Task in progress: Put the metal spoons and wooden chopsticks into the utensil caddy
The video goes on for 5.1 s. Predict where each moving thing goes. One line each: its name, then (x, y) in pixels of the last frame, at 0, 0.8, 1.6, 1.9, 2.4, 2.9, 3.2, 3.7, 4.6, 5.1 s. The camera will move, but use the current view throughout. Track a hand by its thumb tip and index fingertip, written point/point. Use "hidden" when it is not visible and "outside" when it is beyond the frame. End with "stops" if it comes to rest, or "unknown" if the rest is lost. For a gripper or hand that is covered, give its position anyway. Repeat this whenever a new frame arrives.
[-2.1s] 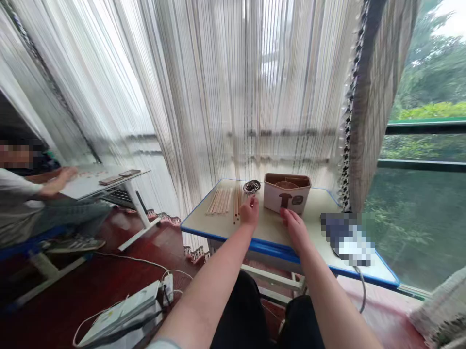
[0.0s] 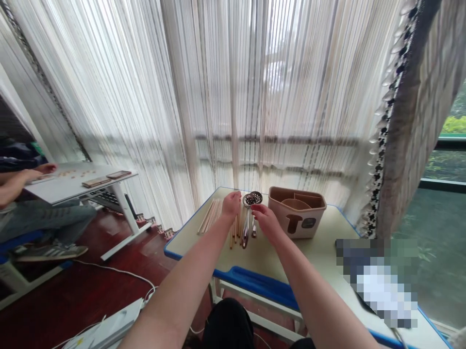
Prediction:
metal slotted spoon: (255, 213) (255, 209) (253, 215) (253, 216) (254, 213) (246, 209) (243, 208) stops
left hand: (239, 191)/(242, 196) (242, 196)/(245, 200) (241, 195)/(244, 200) (240, 195)/(243, 200) (238, 195)/(241, 199) (235, 189)/(234, 188) (231, 186)/(231, 185) (231, 186)/(230, 183) (229, 183)/(230, 179) (231, 182)/(231, 179)
right hand: (254, 211)/(251, 207) (252, 223)/(251, 212) (252, 223)/(253, 218) (251, 224)/(250, 220) (252, 219)/(251, 216) (247, 219)/(247, 212) (246, 221)/(244, 214) (248, 221)/(243, 212) (243, 217)/(244, 211) (247, 216)/(245, 210)

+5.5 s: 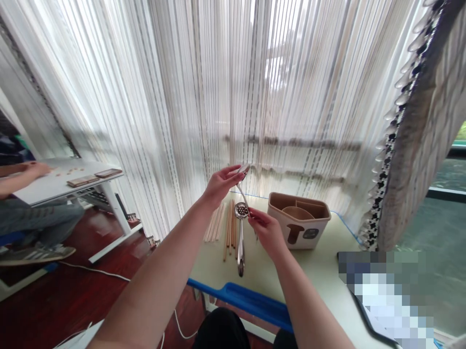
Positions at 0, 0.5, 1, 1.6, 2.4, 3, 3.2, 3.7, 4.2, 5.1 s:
metal slotted spoon: (246, 203) (274, 195) (311, 183) (313, 187) (323, 195) (327, 195) (328, 196) (326, 199) (326, 205) (323, 204)
left hand: (242, 175)/(241, 166) (283, 160)/(278, 151) (376, 137)/(355, 128) (363, 156)/(347, 146) (360, 189)/(346, 179) (364, 194)/(351, 180) (361, 197)/(348, 180) (342, 199)/(341, 195) (340, 205)/(342, 199) (334, 203)/(336, 203)
right hand: (250, 217)/(248, 207) (291, 220)/(285, 205) (331, 206)/(325, 190) (323, 196)/(319, 188) (343, 203)/(337, 198) (368, 179)/(361, 180) (367, 180)/(362, 179) (370, 182)/(363, 179) (368, 192)/(362, 188) (362, 190)/(353, 189)

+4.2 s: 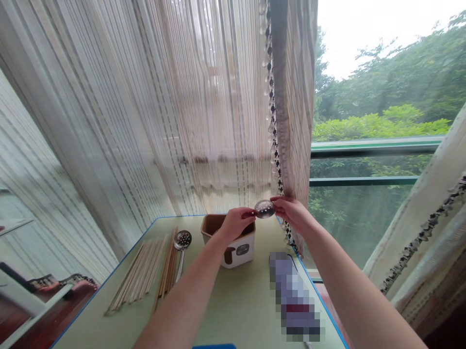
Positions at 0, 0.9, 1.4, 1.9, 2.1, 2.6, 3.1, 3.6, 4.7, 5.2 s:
metal slotted spoon: (181, 262) (181, 262) (181, 262) (181, 262) (181, 262) (181, 262) (181, 262) (181, 274) (190, 266) (187, 261)
left hand: (256, 219)/(259, 212) (255, 216)/(257, 215) (253, 216)/(256, 215) (251, 214)/(255, 215) (249, 211)/(253, 210) (222, 204)/(226, 199) (163, 239)/(167, 233) (164, 247)/(168, 239) (164, 253)/(169, 245) (158, 247)/(156, 242)
right hand: (273, 203)/(270, 200) (272, 200)/(268, 198) (273, 202)/(270, 200) (275, 205)/(273, 202) (274, 212)/(272, 205) (267, 214)/(262, 205) (188, 264)/(181, 256) (179, 278)/(180, 272) (191, 269)/(195, 271) (189, 268)/(192, 273)

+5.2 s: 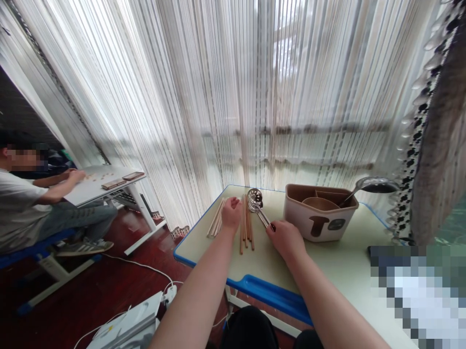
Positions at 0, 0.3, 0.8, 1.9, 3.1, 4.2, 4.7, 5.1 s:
metal slotted spoon: (265, 220) (259, 220) (259, 220) (258, 219) (289, 201) (368, 175) (378, 185) (371, 188)
left hand: (242, 201)/(239, 198) (240, 195)/(243, 195) (238, 195)/(242, 195) (238, 196)/(240, 195) (300, 169)/(295, 159) (434, 131)/(411, 117) (437, 146)/(415, 132) (443, 146)/(407, 129)
right hand: (270, 225)/(271, 232) (266, 228)/(262, 230) (265, 230)/(260, 229) (265, 232)/(260, 232) (291, 214)/(286, 210) (360, 191)/(352, 186) (372, 195)/(360, 189) (367, 197)/(357, 187)

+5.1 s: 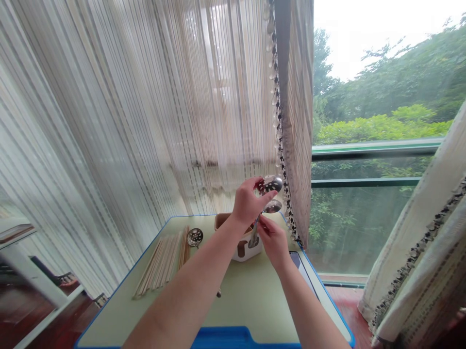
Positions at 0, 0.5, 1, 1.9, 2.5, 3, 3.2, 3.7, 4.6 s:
metal slotted spoon: (258, 218) (262, 215) (261, 199) (259, 203) (269, 199) (270, 203) (270, 202) (273, 197) (268, 202)
left hand: (276, 193)/(265, 179) (279, 190)/(269, 174) (280, 173)/(276, 163) (274, 183)/(270, 173) (274, 200)/(271, 192) (277, 206)/(273, 196) (276, 203)/(273, 194) (283, 200)/(281, 190) (274, 205)/(271, 196)
right hand: (258, 224)/(254, 216) (262, 222)/(261, 213) (261, 208)/(261, 199) (259, 212)/(258, 204) (282, 192)/(280, 187) (283, 195)/(281, 192) (282, 194)/(280, 191) (289, 191)/(287, 187) (280, 197)/(277, 195)

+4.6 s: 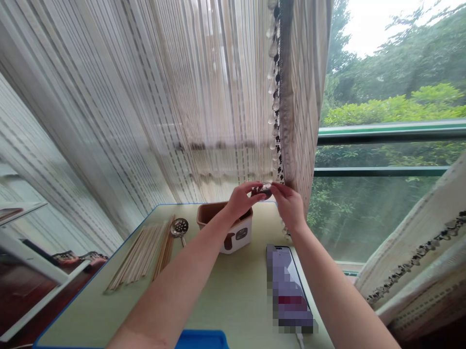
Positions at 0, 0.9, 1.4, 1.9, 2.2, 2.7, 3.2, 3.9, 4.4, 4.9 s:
metal slotted spoon: (261, 192) (255, 197) (253, 197) (253, 199) (251, 198) stops
metal slotted spoon: (183, 243) (183, 243) (183, 243) (183, 243) (183, 243) (183, 243) (186, 255) (190, 251) (186, 246) (165, 260)
left hand: (266, 196)/(263, 185) (252, 201)/(254, 197) (251, 203)/(252, 202) (251, 205)/(251, 204) (242, 205)/(241, 194) (173, 213)/(176, 210) (147, 244)/(154, 238) (148, 256)/(152, 252) (140, 254)/(142, 250) (140, 255)/(144, 246)
right hand: (273, 187)/(271, 184) (268, 187)/(270, 183) (267, 189)/(270, 183) (271, 196)/(272, 189) (270, 200)/(271, 188) (207, 224)/(205, 214) (187, 264)/(192, 257) (197, 265)/(198, 257) (189, 258)/(190, 256) (168, 277)/(170, 269)

